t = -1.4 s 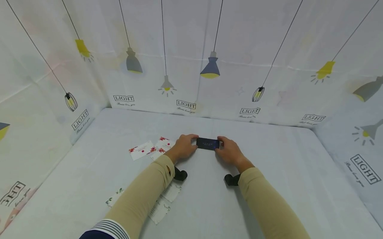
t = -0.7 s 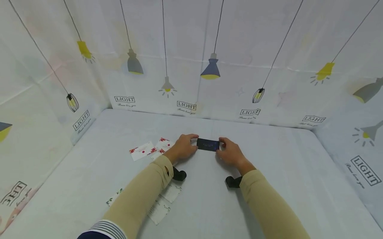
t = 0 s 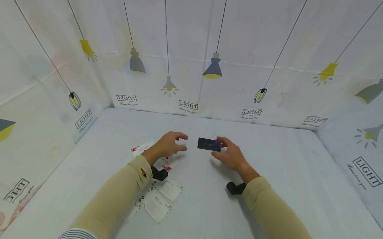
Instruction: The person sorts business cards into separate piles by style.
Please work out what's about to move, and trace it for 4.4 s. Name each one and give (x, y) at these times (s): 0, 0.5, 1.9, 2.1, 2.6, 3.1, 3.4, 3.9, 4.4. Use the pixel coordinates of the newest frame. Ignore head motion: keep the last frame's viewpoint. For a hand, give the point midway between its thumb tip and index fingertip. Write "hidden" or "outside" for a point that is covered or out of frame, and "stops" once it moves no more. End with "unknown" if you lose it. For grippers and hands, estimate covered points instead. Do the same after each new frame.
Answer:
left hand: (192, 143) (183, 150) (168, 180) (168, 180) (169, 180) (169, 179) stops
right hand: (218, 145) (206, 153) (180, 185) (180, 185) (180, 186) (180, 184) (181, 183) stops

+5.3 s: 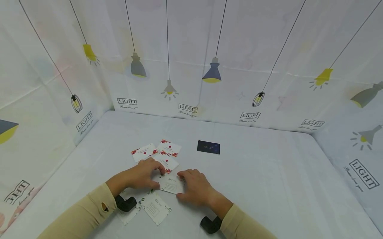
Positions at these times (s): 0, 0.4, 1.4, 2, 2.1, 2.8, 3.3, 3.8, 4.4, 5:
white business card with green leaves: (171, 183) (172, 181) (184, 168) (201, 161) (205, 160) (222, 152) (228, 150) (233, 149) stops
left hand: (167, 179) (168, 178) (179, 165) (196, 159) (200, 158) (214, 148) (222, 147) (226, 146) (229, 147) (229, 147)
right hand: (183, 182) (183, 180) (196, 168) (214, 161) (218, 160) (236, 153) (242, 151) (246, 149) stops

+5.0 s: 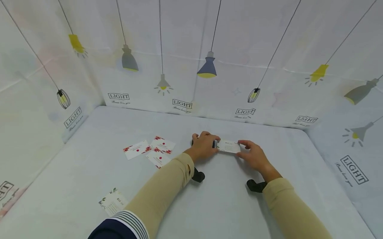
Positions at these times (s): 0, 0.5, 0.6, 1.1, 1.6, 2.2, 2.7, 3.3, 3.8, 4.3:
left hand: (224, 145) (223, 145) (222, 145) (223, 145) (223, 144) (225, 143) (222, 143) (198, 148) (178, 161) (159, 179)
right hand: (241, 146) (240, 146) (240, 146) (240, 147) (240, 147) (241, 146) (231, 144) (211, 154) (192, 168) (175, 184)

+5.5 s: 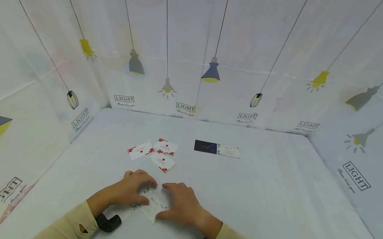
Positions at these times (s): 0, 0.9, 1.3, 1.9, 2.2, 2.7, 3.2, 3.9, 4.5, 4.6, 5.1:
white business card with green leaves: (154, 205) (154, 200) (157, 198) (164, 184) (173, 176) (187, 171) (202, 162) (217, 153) (227, 151) (227, 150) (230, 150)
left hand: (159, 192) (156, 193) (156, 193) (164, 182) (170, 176) (181, 168) (196, 160) (210, 151) (220, 149) (221, 149) (224, 148)
right hand: (164, 198) (172, 190) (169, 193) (177, 182) (188, 175) (201, 170) (216, 163) (231, 155) (240, 152) (241, 151) (243, 149)

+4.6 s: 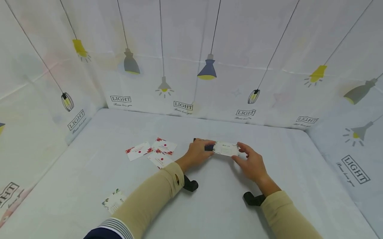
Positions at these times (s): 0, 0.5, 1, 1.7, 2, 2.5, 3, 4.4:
left hand: (219, 147) (223, 145) (223, 146) (223, 146) (223, 146) (222, 146) (223, 146) (184, 164)
right hand: (239, 149) (242, 147) (241, 147) (240, 147) (240, 147) (240, 147) (240, 147) (210, 154)

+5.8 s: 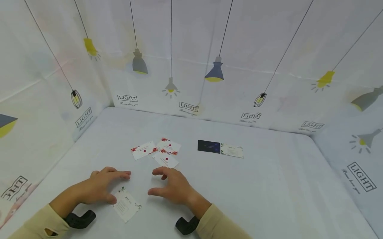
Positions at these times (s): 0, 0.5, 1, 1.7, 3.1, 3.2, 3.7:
white business card with green leaves: (126, 204) (126, 204) (130, 205) (132, 203) (137, 198) (138, 198) (140, 195)
left hand: (132, 188) (136, 187) (133, 192) (137, 193) (138, 191) stops
right hand: (156, 180) (154, 186) (152, 188) (149, 192) (149, 194) (149, 194) (152, 192)

